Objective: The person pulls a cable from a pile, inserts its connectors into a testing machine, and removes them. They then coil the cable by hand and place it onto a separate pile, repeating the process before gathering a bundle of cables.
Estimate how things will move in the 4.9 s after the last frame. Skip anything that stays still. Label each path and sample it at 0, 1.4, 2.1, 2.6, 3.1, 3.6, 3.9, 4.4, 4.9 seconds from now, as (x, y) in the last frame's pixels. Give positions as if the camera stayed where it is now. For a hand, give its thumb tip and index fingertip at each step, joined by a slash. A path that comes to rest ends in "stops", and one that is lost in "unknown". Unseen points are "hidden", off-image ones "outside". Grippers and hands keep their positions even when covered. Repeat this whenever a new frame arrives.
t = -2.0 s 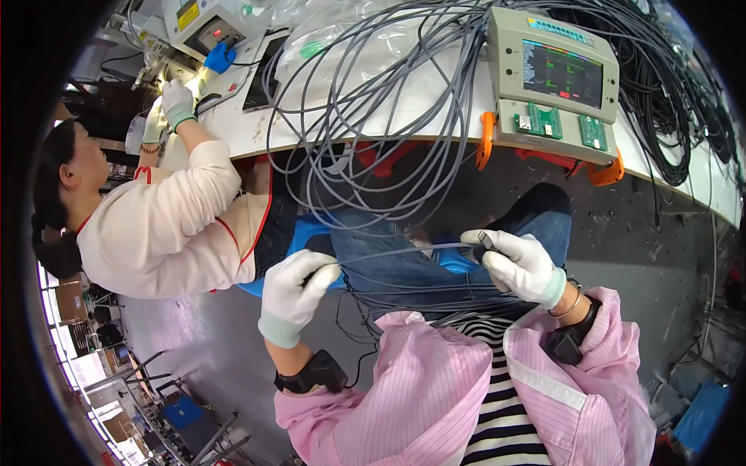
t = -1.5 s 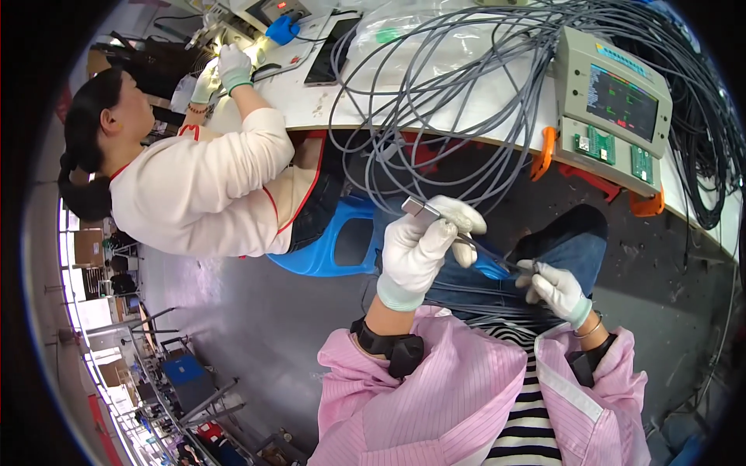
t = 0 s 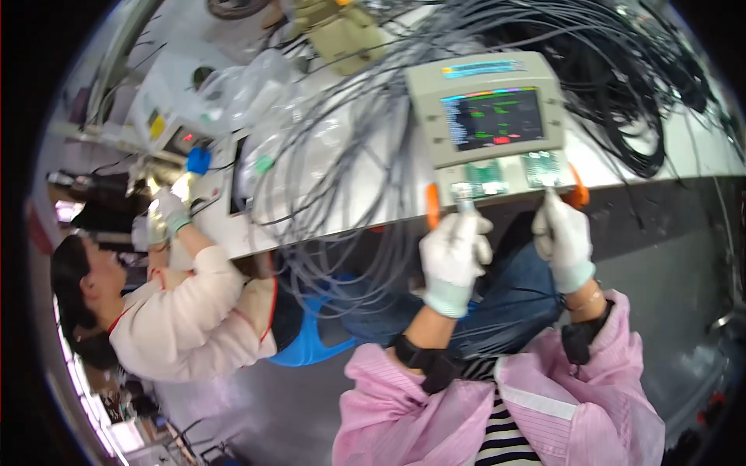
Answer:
grey cable with metal connectors: (478, 266) (511, 267) (516, 268) (493, 266) (495, 275) (496, 274) (498, 272) (520, 267) (521, 268)
left hand: (475, 211)/(490, 227) (376, 299)/(393, 289) (395, 291)/(403, 286) (462, 291)/(470, 284) (470, 248)/(482, 242) (461, 261)/(472, 256) (466, 264)/(476, 258) (472, 260)/(480, 253) (464, 262)/(473, 258)
right hand: (556, 192)/(550, 230) (568, 185)/(557, 204) (573, 187)/(557, 201) (558, 177)/(547, 204) (560, 180)/(556, 215) (564, 183)/(557, 218) (564, 179)/(560, 217) (579, 176)/(571, 206) (572, 174)/(572, 204)

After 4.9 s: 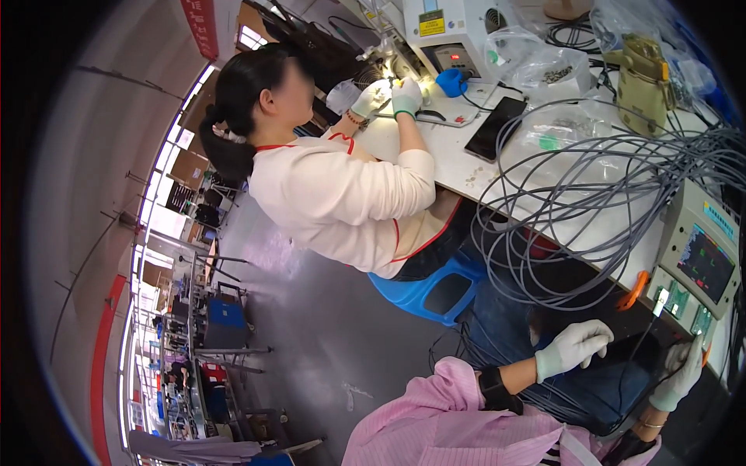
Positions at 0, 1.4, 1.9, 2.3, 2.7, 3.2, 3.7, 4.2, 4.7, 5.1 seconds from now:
grey cable with metal connectors: (624, 375) (622, 371) (622, 374) (619, 404) (627, 396) (629, 389) (621, 389) (606, 436) (602, 403) (610, 391)
left hand: (605, 338)/(609, 340) (589, 350)/(595, 350) (591, 344)/(596, 346) (641, 318)/(641, 332) (646, 313)/(642, 334) (653, 310)/(650, 331) (638, 359)/(647, 339) (590, 411)/(587, 402) (593, 412)/(590, 389) (587, 377)/(591, 368)
right hand: (701, 338)/(685, 359) (689, 347)/(666, 364) (696, 338)/(674, 355) (697, 339)/(672, 346) (700, 347)/(676, 347) (697, 339)/(675, 350) (620, 381)/(620, 378) (664, 371)/(654, 364) (603, 405)/(604, 413) (620, 406)/(626, 411)

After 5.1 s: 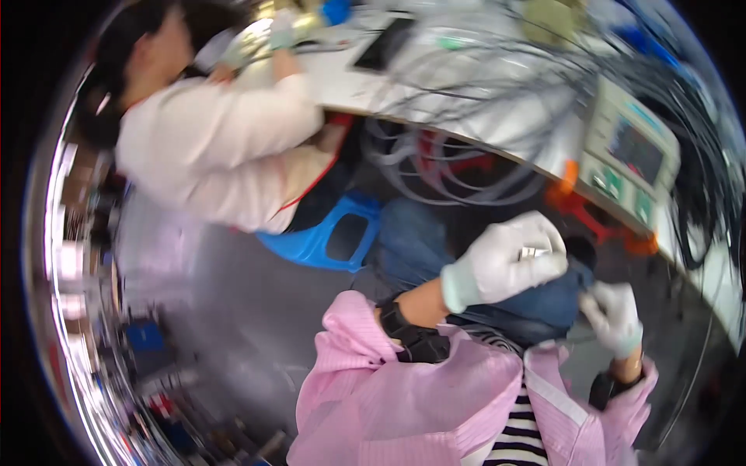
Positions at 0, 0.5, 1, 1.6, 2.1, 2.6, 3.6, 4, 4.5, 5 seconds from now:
grey cable with metal connectors: (577, 283) (679, 383) (647, 354) (629, 328) (683, 369) (690, 423) (711, 169) (686, 127) hidden hidden
left hand: (553, 270)/(552, 261) (659, 371)/(702, 296) (638, 340)/(670, 279) (617, 314)/(633, 285) (661, 353)/(698, 300) (684, 395)/(689, 385) unknown

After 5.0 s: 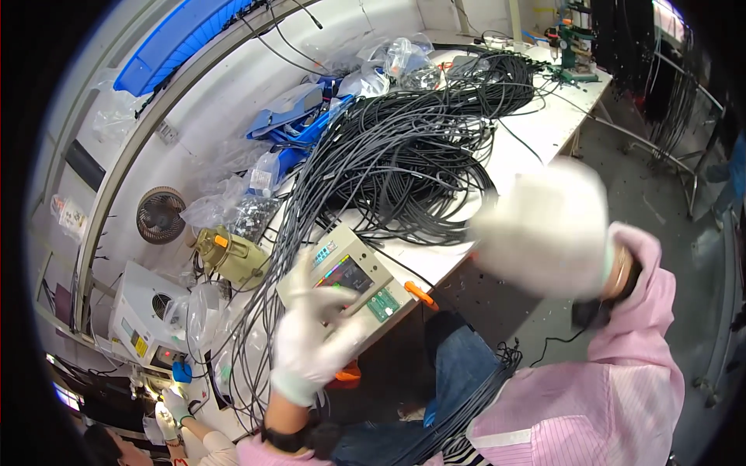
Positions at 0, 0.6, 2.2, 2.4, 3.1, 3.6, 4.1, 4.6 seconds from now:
grey cable with metal connectors: hidden (337, 400) (499, 332) (421, 408) (417, 438) (344, 442) (406, 415) (415, 394)
left hand: (347, 311)/(329, 259) outside outside outside (321, 436)/(318, 427) (236, 456)/(246, 450) (399, 439)/(367, 407) (395, 378)/(403, 373)
right hand: (508, 230)/(502, 217) (428, 414)/(370, 413) (425, 405)/(376, 395) (450, 368)/(413, 342) (457, 352)/(445, 357) (447, 398)/(453, 398) (420, 403)/(427, 407) (415, 338)/(404, 350)

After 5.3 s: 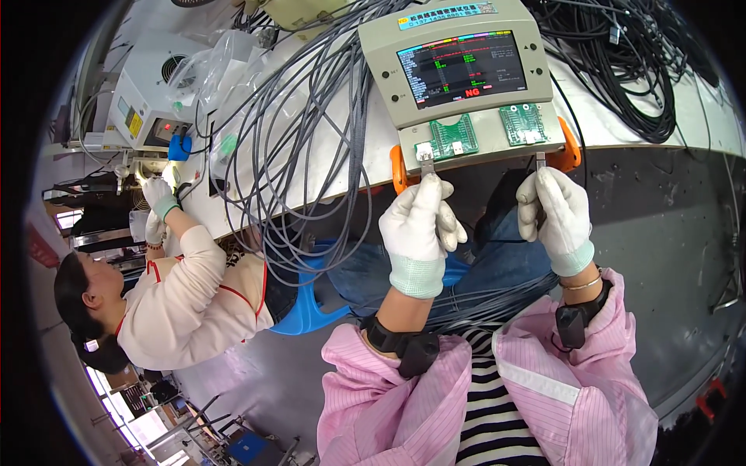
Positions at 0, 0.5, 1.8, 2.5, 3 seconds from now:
grey cable with metal connectors: (495, 242) (501, 247) (504, 253) (452, 280) (392, 313)
left hand: (426, 177)/(450, 189) (424, 171)/(449, 178) (420, 161)/(451, 168) (454, 300)/(443, 273) (418, 369)/(398, 365)
right hand: (543, 170)/(524, 195) (540, 157)/(536, 193) (535, 137)/(520, 165) (479, 292)/(460, 281) (384, 303)/(395, 306)

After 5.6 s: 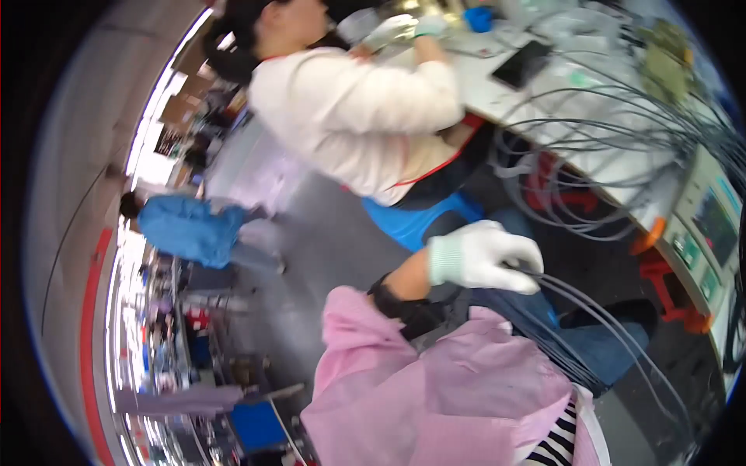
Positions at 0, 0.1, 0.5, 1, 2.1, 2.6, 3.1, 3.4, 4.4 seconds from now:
grey cable with metal connectors: (612, 326) (631, 333) hidden hidden hidden hidden hidden hidden hidden
left hand: (521, 290)/(517, 276) (528, 267)/(537, 256) (597, 48)/(594, 32) (653, 125)/(660, 109) (443, 149)/(426, 145) (617, 148)/(611, 131) (717, 376)/(724, 369) (660, 402)/(665, 395) (333, 216)/(318, 212)

